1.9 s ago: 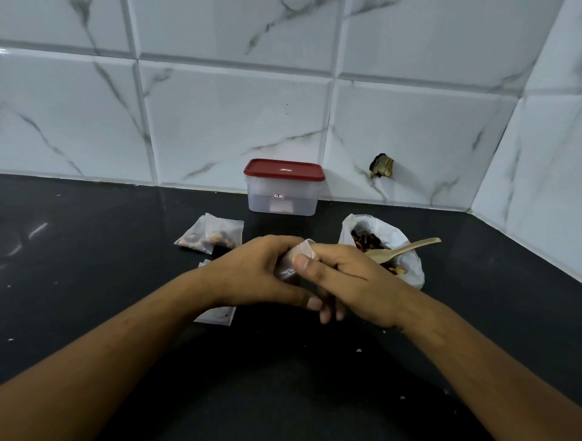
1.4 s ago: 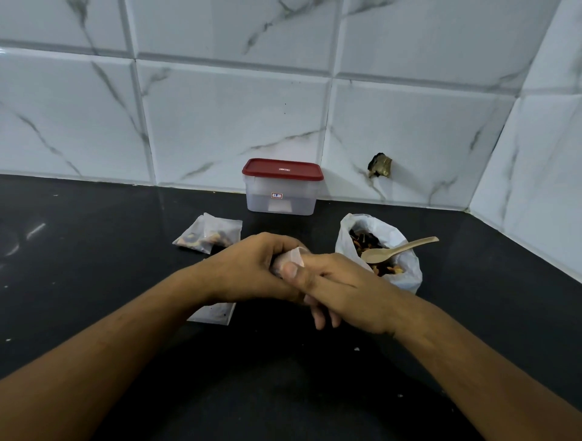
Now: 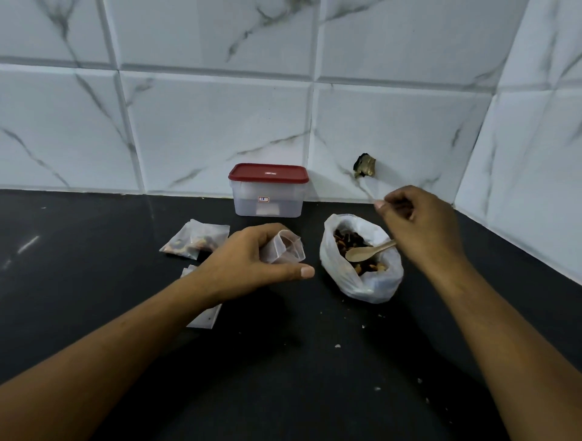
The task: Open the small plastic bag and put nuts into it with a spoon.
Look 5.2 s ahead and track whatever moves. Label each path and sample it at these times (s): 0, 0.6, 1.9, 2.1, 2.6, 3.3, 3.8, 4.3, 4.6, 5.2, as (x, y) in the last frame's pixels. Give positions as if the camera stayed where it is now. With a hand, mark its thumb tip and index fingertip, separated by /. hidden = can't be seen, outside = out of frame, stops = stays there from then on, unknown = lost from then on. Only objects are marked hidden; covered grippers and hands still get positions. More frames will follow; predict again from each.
small clear zip bag: (283, 248) (323, 238) (323, 243) (322, 244) (320, 243) (316, 239) (321, 241) stops
small wooden spoon: (378, 249) (372, 231) (383, 237) (387, 231) (353, 223) (385, 217) (378, 242) (372, 242) (370, 242) (387, 219)
left hand: (311, 270)/(301, 247) (350, 249)/(333, 229) (352, 253)/(337, 233) (353, 254)/(333, 234) (356, 255)/(331, 243) (344, 249)/(325, 231) (343, 254)/(331, 229) (341, 255)/(331, 229) (337, 256)/(331, 233) (348, 252)/(332, 238)
right hand: (378, 200)/(383, 202) (372, 214)/(370, 221) (396, 224)/(384, 230) (402, 219)/(393, 225) (359, 208)/(351, 217) (397, 201)/(388, 208) (385, 226)/(379, 234) (378, 228)/(371, 238) (378, 227)/(371, 236) (403, 209)/(395, 214)

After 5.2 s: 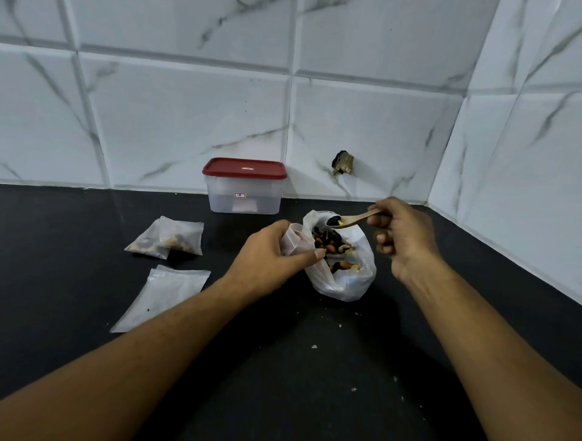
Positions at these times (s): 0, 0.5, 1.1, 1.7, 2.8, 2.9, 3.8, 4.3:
small clear zip bag: (296, 239) (288, 236) (288, 236) (294, 238) (293, 238) (292, 237) (283, 232) (285, 232)
small wooden spoon: (360, 216) (312, 218) (326, 211) (350, 240) (346, 211) (334, 215) (310, 217) (318, 210)
left hand: (321, 250)/(307, 235) (318, 246)/(304, 228) (317, 246)/(303, 223) (314, 252)/(306, 230) (324, 249)/(306, 232) (322, 248)/(305, 230) (312, 242)/(293, 223) (312, 242)/(295, 222)
right hand: (376, 206)/(369, 211) (319, 214)/(309, 214) (345, 194)/(335, 201) (355, 221)/(349, 232) (363, 196)/(355, 203) (349, 196)/(343, 204) (321, 219)/(309, 216) (335, 206)/(325, 204)

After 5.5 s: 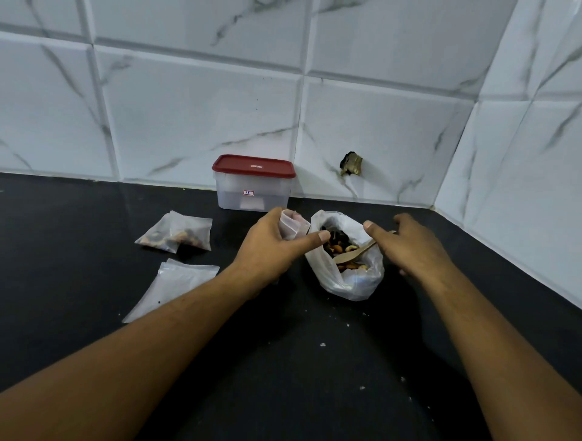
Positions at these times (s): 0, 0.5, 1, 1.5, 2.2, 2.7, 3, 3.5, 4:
small clear zip bag: (293, 225) (263, 225) (273, 225) (286, 236) (300, 227) (281, 254) (274, 251) (268, 256) (270, 258)
small wooden spoon: (365, 248) (376, 236) stops
left hand: (326, 232)/(303, 217) (306, 203)/(279, 209) (263, 212)/(262, 209) (271, 232)/(271, 228) (280, 260)/(281, 237) (265, 231)/(272, 232) (260, 228)/(269, 224) (262, 235)/(269, 229) (267, 235)/(272, 229)
right hand: (364, 221)/(393, 218) (279, 245)/(285, 218) (284, 242)/(278, 227) (308, 215)/(302, 218) (324, 201)/(320, 207) (297, 227)/(294, 224) (295, 232)/(296, 227) (292, 237)/(292, 235) (288, 239)/(286, 235)

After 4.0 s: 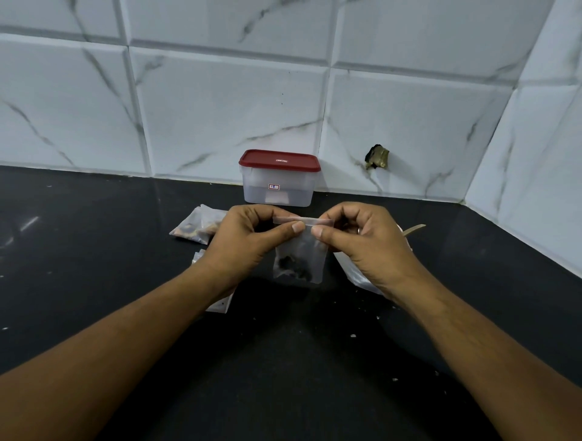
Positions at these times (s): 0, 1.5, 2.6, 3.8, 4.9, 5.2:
small clear zip bag: (301, 250) (300, 246) (304, 239) (304, 237) (300, 233) (294, 229)
left hand: (299, 227)/(303, 221) (301, 225)/(302, 217) (290, 218)/(294, 219) (292, 217)/(292, 220) (284, 211)/(281, 214) (275, 202)/(281, 208)
right hand: (318, 232)/(317, 228) (321, 226)/(320, 223) (327, 221)/(327, 220) (329, 214)/(329, 213) (326, 219)/(328, 221) (320, 220)/(322, 210)

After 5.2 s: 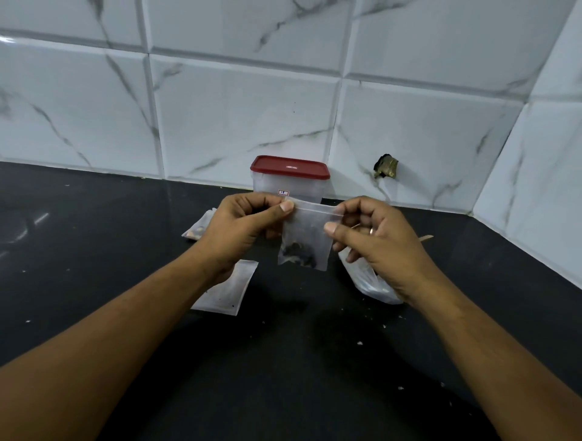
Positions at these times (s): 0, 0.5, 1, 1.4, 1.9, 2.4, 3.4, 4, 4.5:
small clear zip bag: (307, 235) (273, 204) (243, 221) (231, 227) (222, 226) stops
small clear zip bag: (226, 289) (226, 289) (226, 289) (226, 289) (222, 280) (234, 278) (240, 279) (253, 224) (298, 229)
left hand: (287, 207)/(292, 213) (214, 191)/(219, 194) (213, 200)/(226, 191) (223, 220)/(239, 217) (229, 218)/(238, 212) (250, 251)/(244, 243) (243, 262)/(244, 256) (232, 208)/(236, 197) (286, 230)/(284, 216)
right hand: (330, 226)/(333, 217) (301, 197)/(294, 193) (275, 214)/(256, 210) (242, 232)/(246, 234) (252, 259)/(251, 254) (274, 253)/(263, 244) (271, 258)/(269, 245) (283, 236)/(272, 230) (307, 222)/(306, 221)

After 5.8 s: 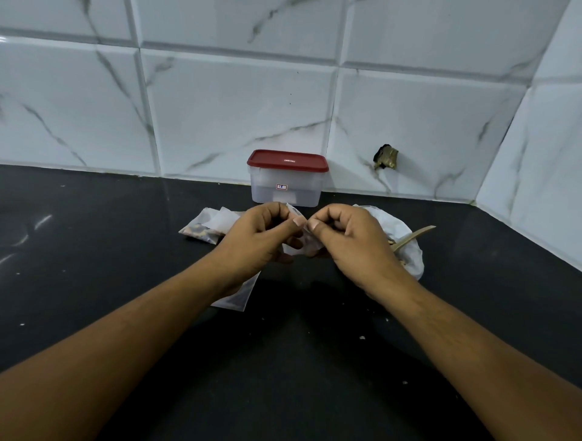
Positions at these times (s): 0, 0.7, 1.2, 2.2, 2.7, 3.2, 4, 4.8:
small clear zip bag: (303, 234) (300, 242) (307, 246) (307, 247) (291, 237) (298, 240) (293, 241) (319, 226)
left hand: (300, 219)/(299, 231) (296, 231)/(303, 224) (302, 228)/(313, 220) (326, 270)/(318, 224) (322, 265)/(309, 237) (319, 252)/(314, 238) (310, 267)/(310, 253) (353, 233)/(336, 235)
right hand: (313, 223)/(307, 230) (297, 244)/(302, 221) (307, 238)/(307, 224) (316, 240)/(319, 237) (303, 212)/(289, 240) (309, 208)/(300, 249) (296, 220)/(273, 246) (398, 176)/(395, 191)

